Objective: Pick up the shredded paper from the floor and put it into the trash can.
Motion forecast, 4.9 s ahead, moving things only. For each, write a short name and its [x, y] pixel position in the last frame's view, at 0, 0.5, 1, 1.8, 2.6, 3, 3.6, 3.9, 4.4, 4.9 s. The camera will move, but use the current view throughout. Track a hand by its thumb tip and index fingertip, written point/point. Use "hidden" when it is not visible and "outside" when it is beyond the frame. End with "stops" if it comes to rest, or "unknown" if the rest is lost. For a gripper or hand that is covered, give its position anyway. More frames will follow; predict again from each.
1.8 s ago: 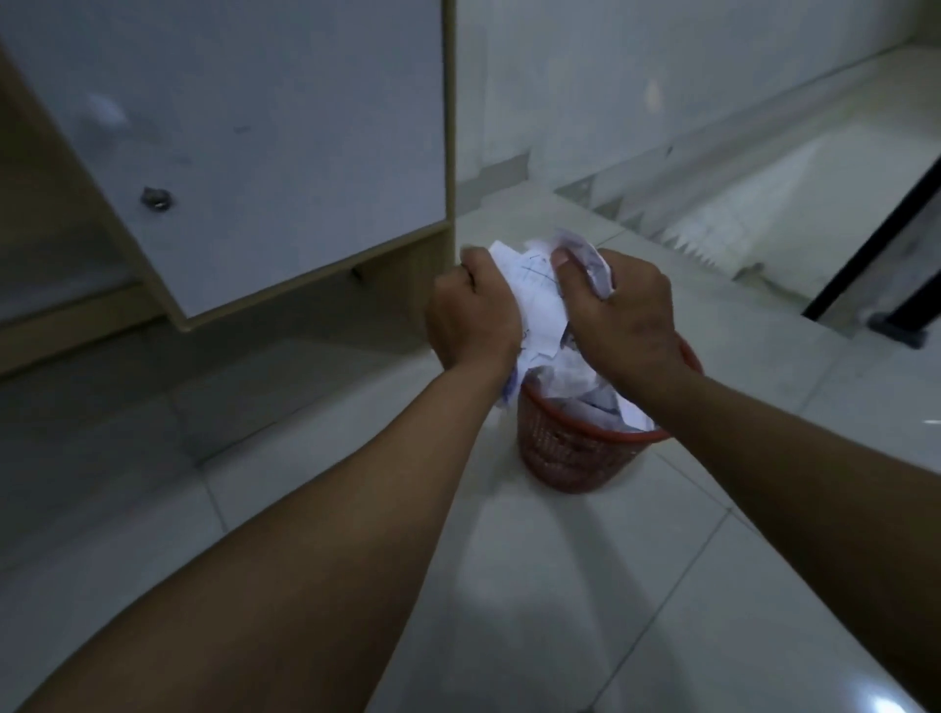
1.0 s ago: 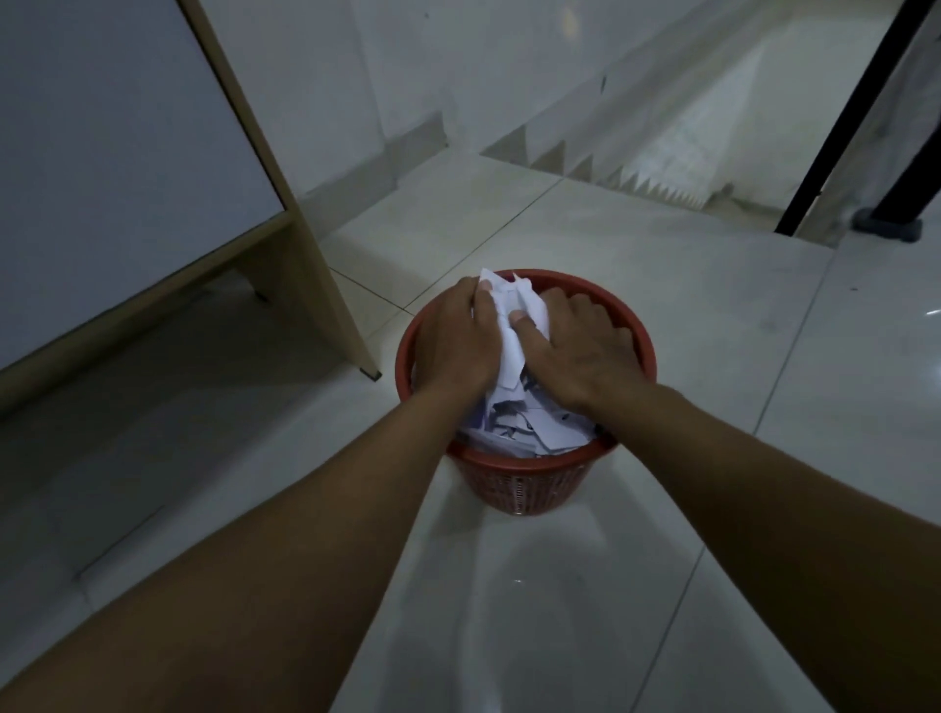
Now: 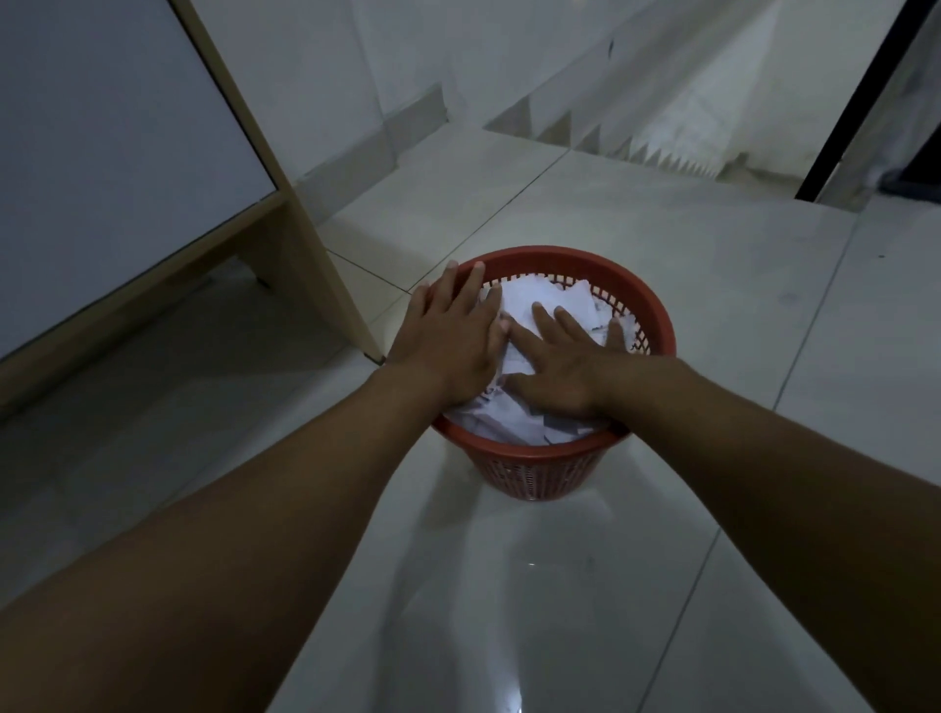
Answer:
bunch of torn white paper: [526, 345] [508, 358] [522, 364] hidden hidden hidden hidden hidden hidden hidden
left hand: [501, 317]/[494, 277] [492, 284]/[494, 276] [265, 319]/[283, 304] outside outside outside outside outside outside outside
right hand: [497, 372]/[507, 313] [502, 322]/[504, 273] [317, 339]/[321, 309] outside outside outside outside outside outside outside

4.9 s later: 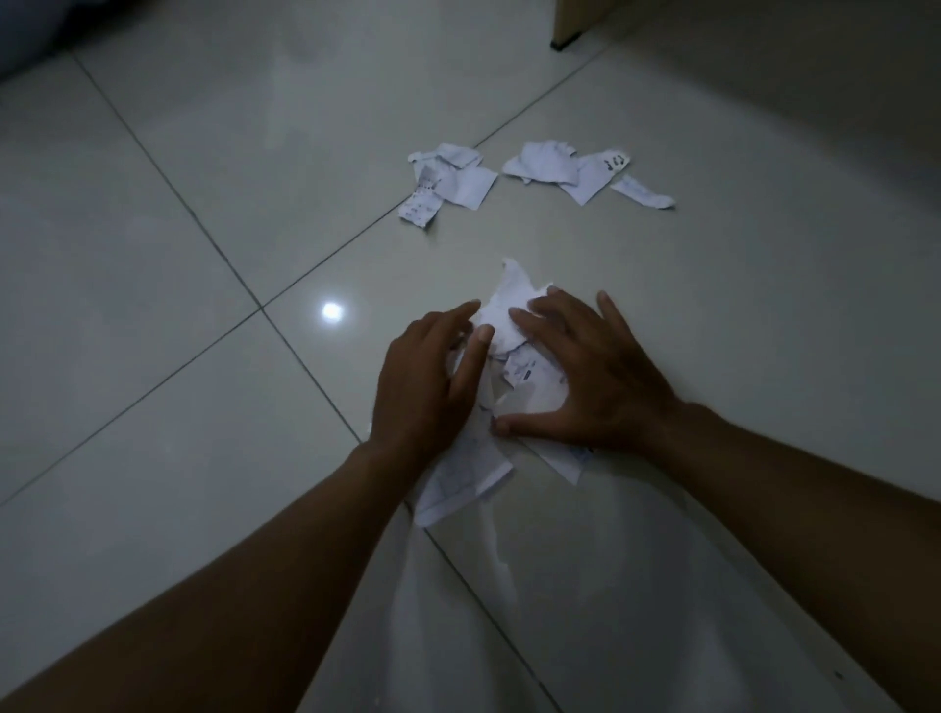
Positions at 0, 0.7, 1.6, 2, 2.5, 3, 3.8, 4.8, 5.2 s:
bunch of torn white paper: [504, 382] [513, 397] [501, 358] [493, 365] [504, 370] [507, 386] [504, 388] [507, 391] [501, 383]
left hand: [479, 329]/[472, 303] [608, 214]/[613, 189] [548, 210]/[547, 213] [496, 193]/[474, 162] [523, 272]/[519, 246] [541, 379]/[510, 300] [506, 454]/[472, 333] [509, 430]/[495, 330] [507, 393]/[490, 345]
right hand: [500, 418]/[519, 309] [595, 293]/[608, 253] [589, 287]/[599, 246] [584, 287]/[586, 258] [567, 313]/[560, 279] [528, 455]/[542, 312] [512, 439]/[536, 329] [516, 447]/[518, 351] [503, 419]/[516, 359]

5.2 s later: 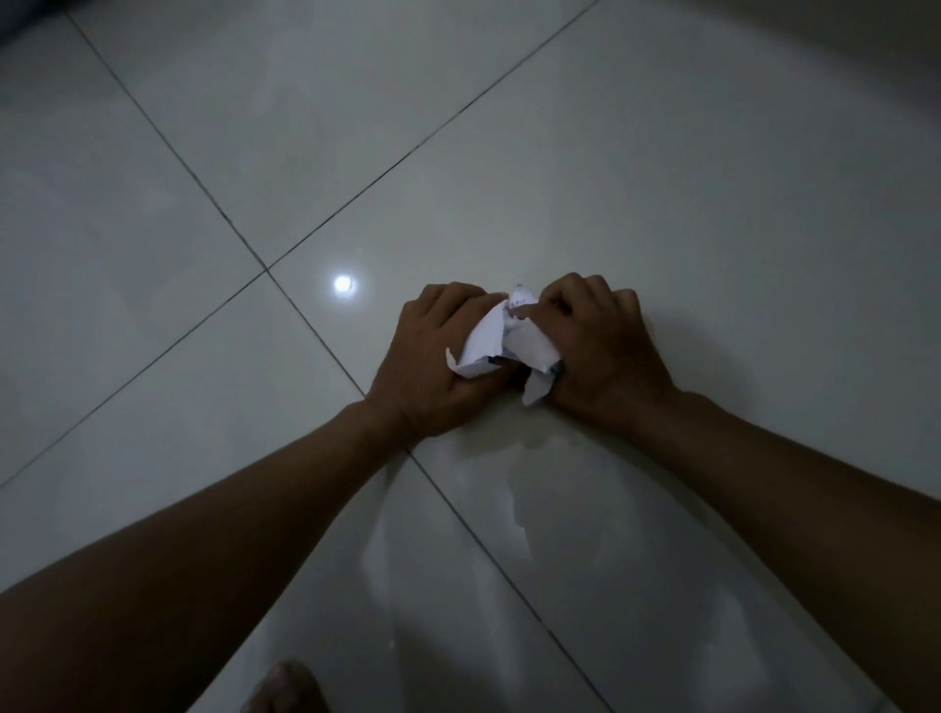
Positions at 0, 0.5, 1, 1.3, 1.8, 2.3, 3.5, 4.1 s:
bunch of torn white paper: [510, 343] [513, 318] [519, 289] [515, 315] [549, 315] [537, 318] [633, 425] [695, 418]
small bunch of white paper scraps: hidden [458, 450] [458, 450] [458, 450] [458, 450] [458, 450] [542, 420] [628, 376]
left hand: [516, 349]/[498, 303] [497, 280]/[492, 306] [476, 261]/[494, 303] [476, 296]/[511, 316] [508, 262]/[533, 281] [511, 300]/[528, 299] [610, 463]/[534, 363] [631, 375]/[624, 369]
right hand: [512, 377]/[526, 317] [514, 321]/[528, 324] [534, 290]/[523, 300] [511, 263]/[484, 287] [553, 292]/[534, 284] [556, 233]/[495, 274] [636, 376]/[624, 344] [712, 340]/[700, 338]

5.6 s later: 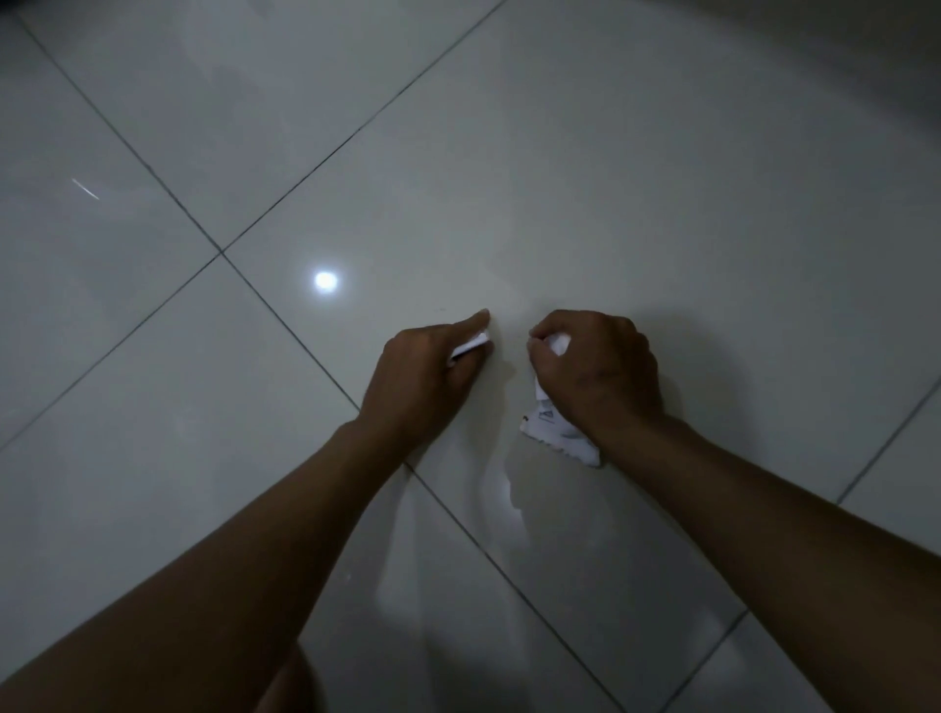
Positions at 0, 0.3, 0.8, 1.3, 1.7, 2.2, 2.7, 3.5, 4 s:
bunch of torn white paper: [559, 400] [555, 399] [559, 402] [584, 391] [615, 378] outside hidden hidden hidden
small bunch of white paper scraps: [469, 347] [463, 348] [459, 350] [444, 327] [526, 298] outside hidden hidden hidden
left hand: [485, 344]/[483, 308] [481, 343]/[479, 318] [470, 338]/[472, 345] [457, 314]/[436, 357] [543, 289]/[511, 327] [916, 248]/[858, 273] unknown
right hand: [533, 334]/[534, 333] [536, 332]/[533, 337] [529, 332]/[535, 337] [559, 337]/[566, 347] [596, 315]/[600, 322] outside unknown

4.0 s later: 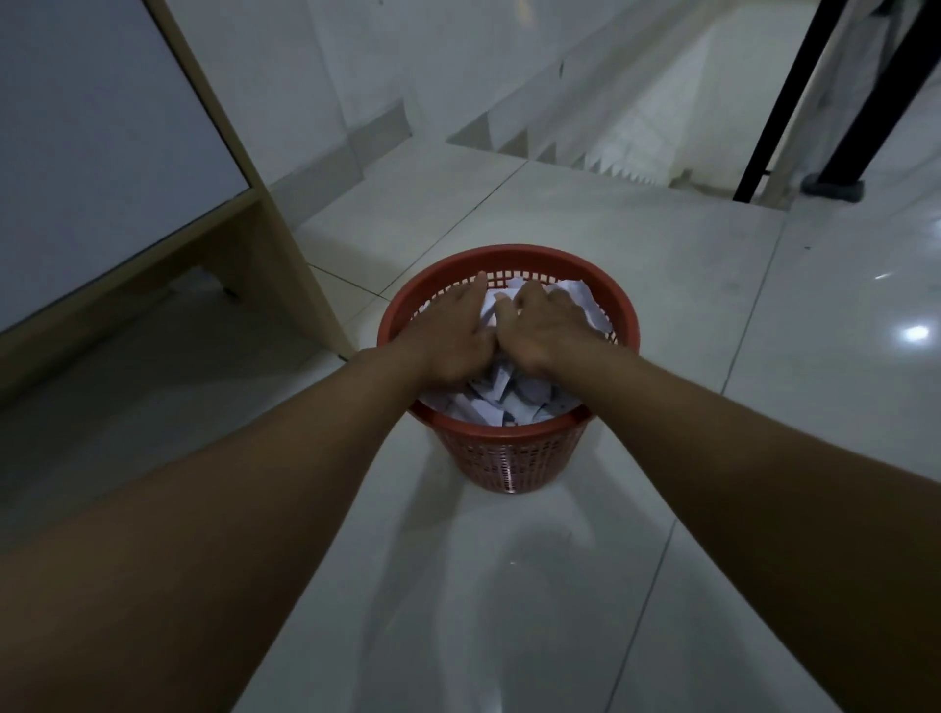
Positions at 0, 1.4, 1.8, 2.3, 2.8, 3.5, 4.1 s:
red plastic trash basket: [509, 370] [516, 384] [518, 378] [543, 294] outside outside outside
left hand: [509, 325]/[497, 277] [435, 279]/[422, 282] [423, 283]/[415, 297] [433, 229]/[412, 253] outside outside outside
right hand: [498, 304]/[521, 299] [580, 293]/[579, 266] [602, 279]/[615, 264] [625, 207]/[662, 202] outside outside outside

